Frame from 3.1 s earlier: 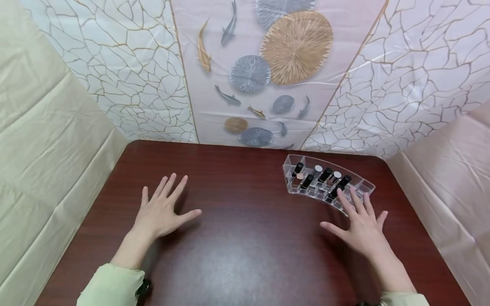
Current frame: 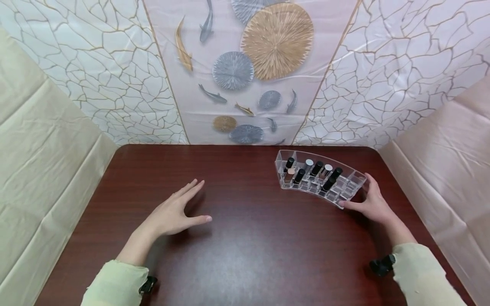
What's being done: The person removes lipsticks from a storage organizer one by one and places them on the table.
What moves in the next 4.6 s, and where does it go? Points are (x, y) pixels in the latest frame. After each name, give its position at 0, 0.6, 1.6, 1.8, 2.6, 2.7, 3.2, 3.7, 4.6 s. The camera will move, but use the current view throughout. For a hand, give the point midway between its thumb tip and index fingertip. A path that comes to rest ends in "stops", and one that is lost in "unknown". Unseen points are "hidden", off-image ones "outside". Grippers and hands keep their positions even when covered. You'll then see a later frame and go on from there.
clear curved lipstick organizer: (319, 178) (313, 177) (281, 174) (273, 174) (252, 172) stops
black lipstick with gold band: (289, 164) (282, 164) (251, 166) (243, 168) (221, 168) stops
rose-gold square lipstick: (289, 175) (283, 176) (252, 178) (245, 179) (224, 180) stops
plain black lipstick: (299, 177) (293, 176) (263, 178) (255, 178) (235, 177) stops
left hand: (213, 198) (214, 199) (212, 197) (210, 198) (204, 192) (204, 191) (205, 183) (211, 176) (217, 168)
right hand: (357, 186) (350, 185) (318, 179) (310, 177) (290, 173) (289, 173) stops

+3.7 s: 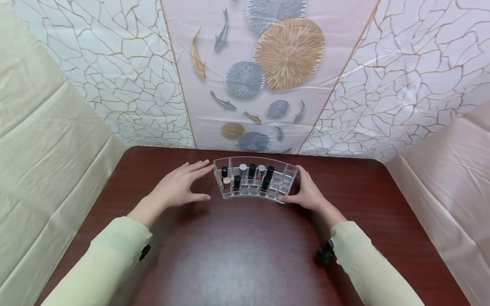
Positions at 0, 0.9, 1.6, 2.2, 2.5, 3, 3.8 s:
left hand: (218, 181) (224, 173) (224, 170) (222, 169) stops

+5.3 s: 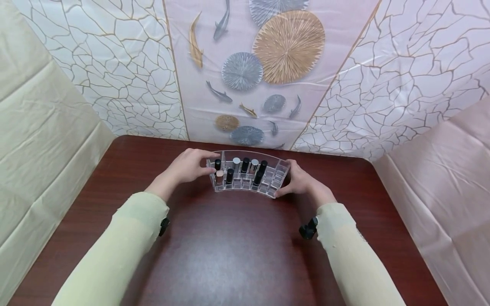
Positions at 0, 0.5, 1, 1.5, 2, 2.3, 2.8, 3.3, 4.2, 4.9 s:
black lipstick with gold band: (217, 166) (218, 165) (218, 164) (217, 163) (215, 160) (210, 159) (201, 163) (200, 178) (198, 201) (196, 204)
left hand: (223, 163) (224, 162) (225, 161) (224, 159) (222, 154) (217, 152) (209, 156) (206, 173) (205, 196) (203, 201)

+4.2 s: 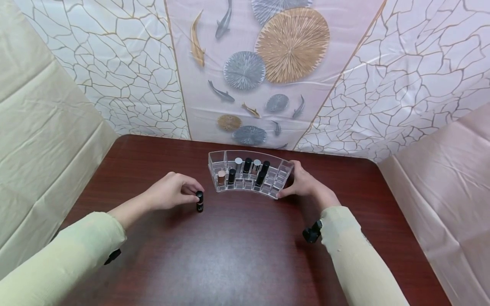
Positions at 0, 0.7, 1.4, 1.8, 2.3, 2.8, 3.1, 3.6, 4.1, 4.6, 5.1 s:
left hand: (206, 197) (204, 202) (204, 202) (204, 197) (210, 181) (220, 172) (224, 172) (228, 174) (227, 176) (228, 175) (228, 170)

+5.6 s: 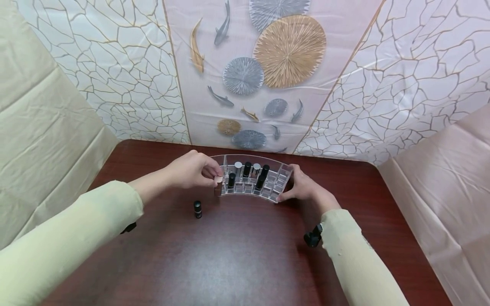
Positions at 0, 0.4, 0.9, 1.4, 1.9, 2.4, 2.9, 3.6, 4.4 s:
rose-gold square lipstick: (218, 186) (217, 202) (218, 209) stops
left hand: (225, 181) (224, 195) (224, 205) (223, 207) (224, 205) (233, 184) (236, 172) (236, 172) (238, 176)

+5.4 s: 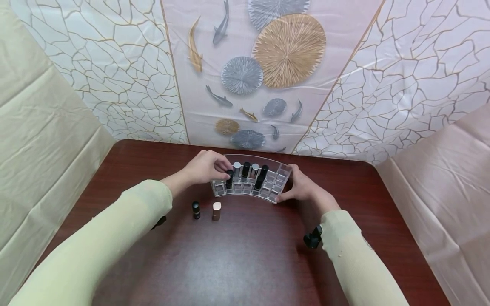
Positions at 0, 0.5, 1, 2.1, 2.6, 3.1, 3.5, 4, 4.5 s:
plain black lipstick: (230, 179) (231, 177) (233, 188) (235, 210) stops
left hand: (236, 174) (238, 172) (240, 182) (242, 206) (241, 207) (243, 196) (243, 179) (240, 166) (242, 162)

